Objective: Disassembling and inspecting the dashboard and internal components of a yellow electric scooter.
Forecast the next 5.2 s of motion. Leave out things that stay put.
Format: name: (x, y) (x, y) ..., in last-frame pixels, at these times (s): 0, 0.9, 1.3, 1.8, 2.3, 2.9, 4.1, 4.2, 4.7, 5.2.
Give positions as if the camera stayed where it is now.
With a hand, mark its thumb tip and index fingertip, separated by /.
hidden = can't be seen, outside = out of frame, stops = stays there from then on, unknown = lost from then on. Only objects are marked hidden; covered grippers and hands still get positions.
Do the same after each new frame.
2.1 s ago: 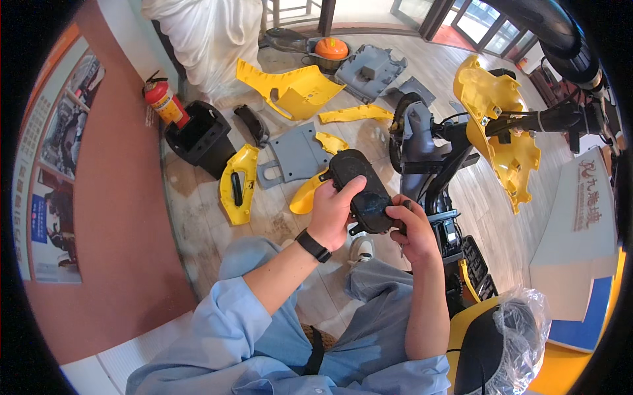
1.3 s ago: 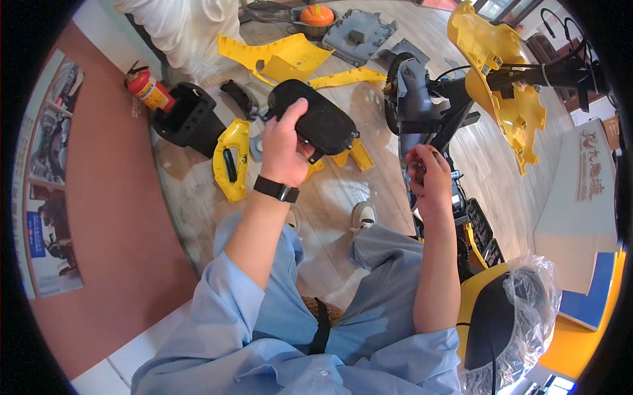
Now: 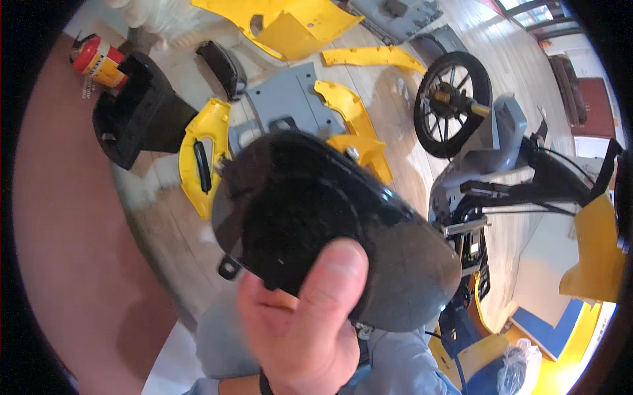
black oval scooter dashboard: (331, 232) (419, 250) (390, 269) (439, 301) (441, 300) (443, 304) (445, 299) (444, 299) (440, 296) (438, 292)
black-handled screwdriver: hidden hidden hidden (506, 358) (481, 321) (462, 323) (500, 344) (498, 341) (492, 343) (486, 359)
left hand: (327, 257)/(307, 170) (433, 262)/(425, 216) (407, 261)/(403, 233) (454, 301)/(448, 279) (457, 300)/(455, 275) (458, 301)/(456, 277) (464, 296)/(460, 270) (462, 296)/(459, 270) (460, 292)/(455, 266) (454, 288)/(444, 268)
right hand: (363, 192)/(361, 188) (379, 200)/(376, 200) (440, 188)/(436, 182) (459, 354)/(479, 356) (448, 323)/(451, 318) (443, 323)/(450, 314) (515, 346)/(524, 317) (508, 341)/(519, 316) (496, 344)/(512, 321) (486, 351)/(525, 339)

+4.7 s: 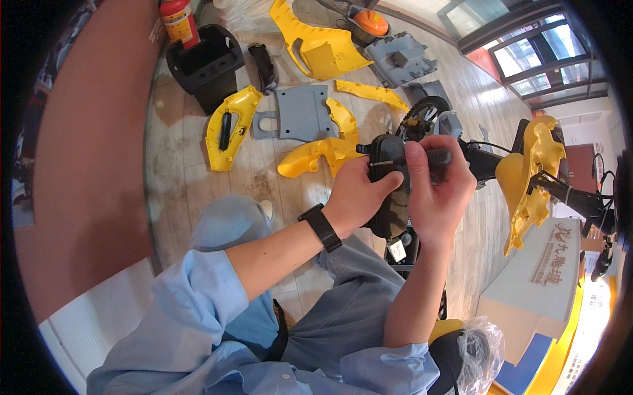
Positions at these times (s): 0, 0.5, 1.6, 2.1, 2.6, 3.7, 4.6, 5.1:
black oval scooter dashboard: (388, 188) (387, 190) (386, 188) (387, 189) (385, 186) (386, 186) (386, 189) (378, 164)
black-handled screwdriver: (412, 160) (413, 169) (411, 167) (416, 171) (414, 169) (416, 174) (413, 172) (425, 193)
left hand: (399, 178)/(396, 171) (396, 181)/(390, 176) (397, 179)/(388, 175) (396, 179)/(393, 174) (393, 180)/(389, 174) (397, 180)/(385, 177) (398, 181)/(388, 178) (385, 148)/(385, 145)
right hand: (409, 144)/(420, 149) (408, 157)/(427, 145) (415, 154)/(434, 157) (434, 163)/(437, 158) (431, 161)/(443, 173) (429, 169)/(435, 168) (430, 162)/(437, 149) (443, 182)/(444, 181)

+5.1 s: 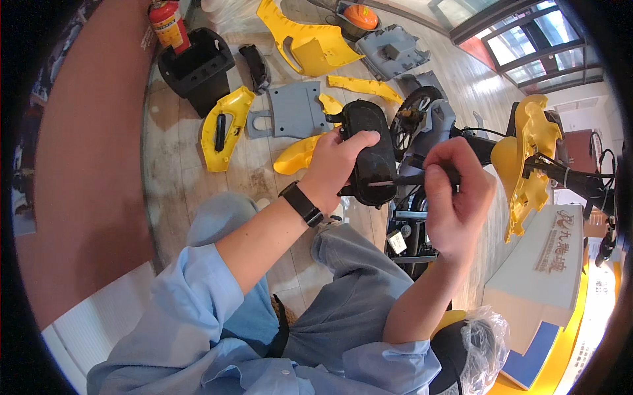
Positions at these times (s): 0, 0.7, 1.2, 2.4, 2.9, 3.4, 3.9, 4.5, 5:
black-handled screwdriver: (415, 179) (398, 167) (392, 166) (397, 167) (393, 162) (390, 167) (393, 162) (388, 169) (387, 169)
left hand: (374, 136)/(376, 134) (380, 148)/(379, 135) (381, 151)/(379, 133) (384, 157)/(381, 138) (380, 156)/(378, 138) stops
right hand: (433, 166)/(434, 165) (411, 156)/(416, 158) (403, 151)/(412, 152) (411, 150)/(411, 146) (398, 150)/(415, 156) (399, 161)/(392, 141) (397, 151)/(416, 158) (407, 159)/(394, 130) (393, 161)/(395, 146)

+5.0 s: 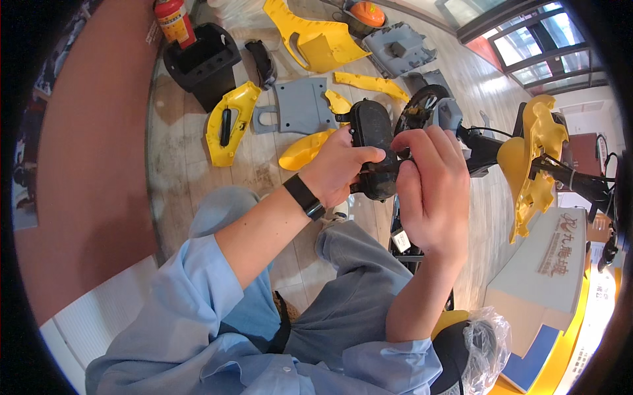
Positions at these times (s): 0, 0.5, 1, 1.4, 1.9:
black-handled screwdriver: (395, 166) (406, 166) (443, 178) (426, 179) (420, 177)
left hand: (383, 153)/(382, 134) (383, 156)/(382, 133) (378, 136)/(381, 124) stops
right hand: (401, 158)/(403, 143) (394, 153)/(396, 131) (461, 159)/(467, 152) (441, 157)/(447, 150) (432, 155)/(438, 149)

